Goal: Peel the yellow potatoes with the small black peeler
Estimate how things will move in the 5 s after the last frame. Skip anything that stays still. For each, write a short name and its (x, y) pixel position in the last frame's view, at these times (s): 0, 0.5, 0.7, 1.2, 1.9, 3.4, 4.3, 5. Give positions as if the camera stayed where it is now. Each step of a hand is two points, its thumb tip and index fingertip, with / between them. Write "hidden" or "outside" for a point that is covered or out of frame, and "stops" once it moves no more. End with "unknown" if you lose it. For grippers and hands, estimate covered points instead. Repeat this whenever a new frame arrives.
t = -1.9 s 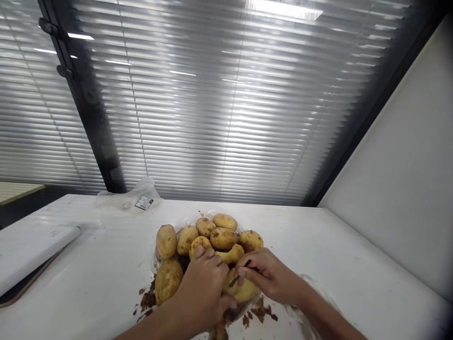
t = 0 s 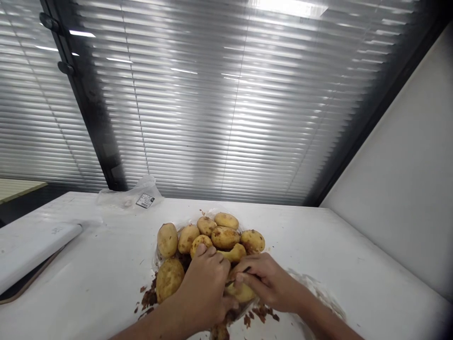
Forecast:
right hand: (238, 272)/(237, 286) (236, 274)/(242, 290) (237, 274)/(242, 290) (239, 276)/(240, 289) (239, 275)/(242, 290) (240, 273)/(242, 291) (244, 279)/(246, 296) (247, 275)/(250, 293)

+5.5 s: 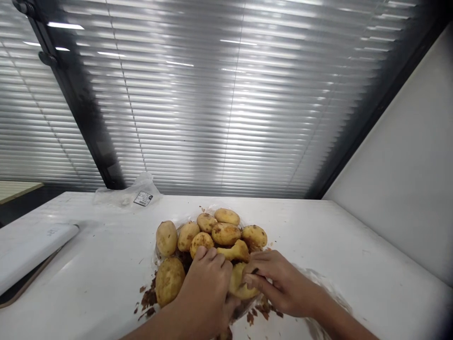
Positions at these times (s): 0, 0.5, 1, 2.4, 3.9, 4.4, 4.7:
small black peeler: (248, 278) (251, 277) (250, 281) (249, 272) (244, 289) (241, 290) (238, 287)
right hand: (248, 277)/(254, 296) (248, 276)/(250, 293) (247, 280)/(246, 294) (247, 271)/(245, 285) (244, 285)/(242, 299) (241, 284)/(240, 302) (241, 285)/(240, 302)

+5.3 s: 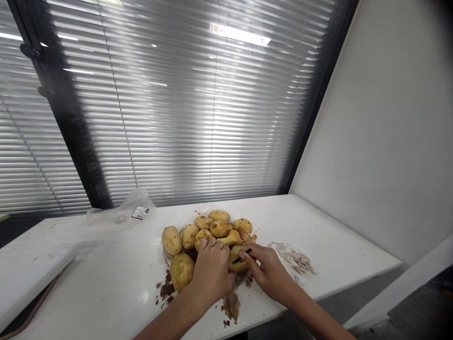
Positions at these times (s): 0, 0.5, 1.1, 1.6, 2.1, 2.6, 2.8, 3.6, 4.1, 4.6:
small black peeler: (242, 257) (236, 262) (235, 266) (246, 260) (235, 267) (239, 264) (236, 270) (250, 262) (238, 270) (238, 274)
right hand: (242, 251)/(242, 266) (239, 255)/(238, 271) (238, 259)/(236, 273) (243, 262)/(238, 270) (240, 264)/(233, 273) (237, 265)/(230, 269) (239, 267)/(230, 270) (247, 262)/(241, 267) (241, 267)/(232, 270) (243, 269)/(234, 272)

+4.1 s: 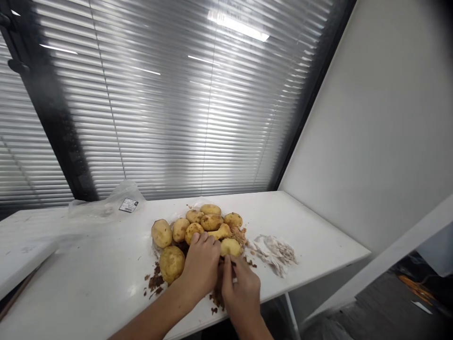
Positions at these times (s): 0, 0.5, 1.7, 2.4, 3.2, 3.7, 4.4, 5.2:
small black peeler: (228, 261) (228, 264) (238, 251) (243, 235) (252, 239) (245, 248) (257, 244) (257, 241)
left hand: (220, 256)/(218, 255) (219, 258)/(218, 255) (226, 262)/(220, 250) stops
right hand: (231, 258)/(222, 262) (233, 260)/(223, 263) (240, 249)/(232, 256) (241, 233)/(239, 245) (247, 235)/(245, 246) (247, 242)/(244, 254) (250, 238)/(247, 247) (254, 236)/(253, 245)

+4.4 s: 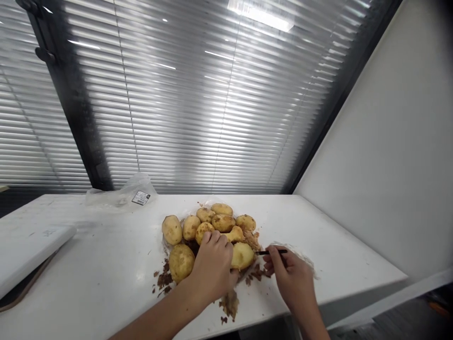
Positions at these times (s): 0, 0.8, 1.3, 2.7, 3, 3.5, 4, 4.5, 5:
small black peeler: (272, 252) (272, 249) (263, 253) (261, 259) (262, 251) (273, 245) (276, 259) (275, 260) (260, 256)
left hand: (235, 269)/(228, 257) (234, 270)/(228, 259) (235, 269)/(229, 259) (235, 269)/(229, 258) (235, 268)/(230, 258) (235, 268)/(229, 258) (235, 256)/(226, 250) (236, 254)/(223, 253) (230, 269)/(229, 256)
right hand: (264, 245)/(259, 254) (269, 244)/(266, 252) (265, 249)/(259, 258) (263, 252)/(256, 262) (262, 242)/(257, 254) (270, 238)/(266, 249) (278, 253)/(268, 257) (275, 253)/(264, 260) (263, 250)/(252, 258)

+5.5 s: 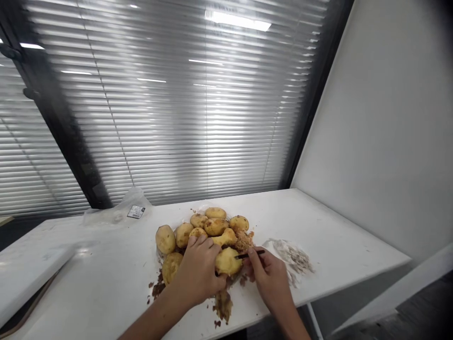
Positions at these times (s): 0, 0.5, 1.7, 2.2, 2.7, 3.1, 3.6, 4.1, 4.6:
small black peeler: (250, 254) (245, 254) (256, 248) (256, 243) (246, 251) (257, 248) (255, 246) (239, 256) (238, 254)
right hand: (248, 247)/(246, 262) (245, 244)/(244, 260) (249, 244)/(249, 261) (254, 238)/(252, 251) (248, 241)/(249, 258) (249, 242)/(249, 256) (248, 241)/(250, 254) (237, 246)/(235, 261) (239, 247)/(238, 262)

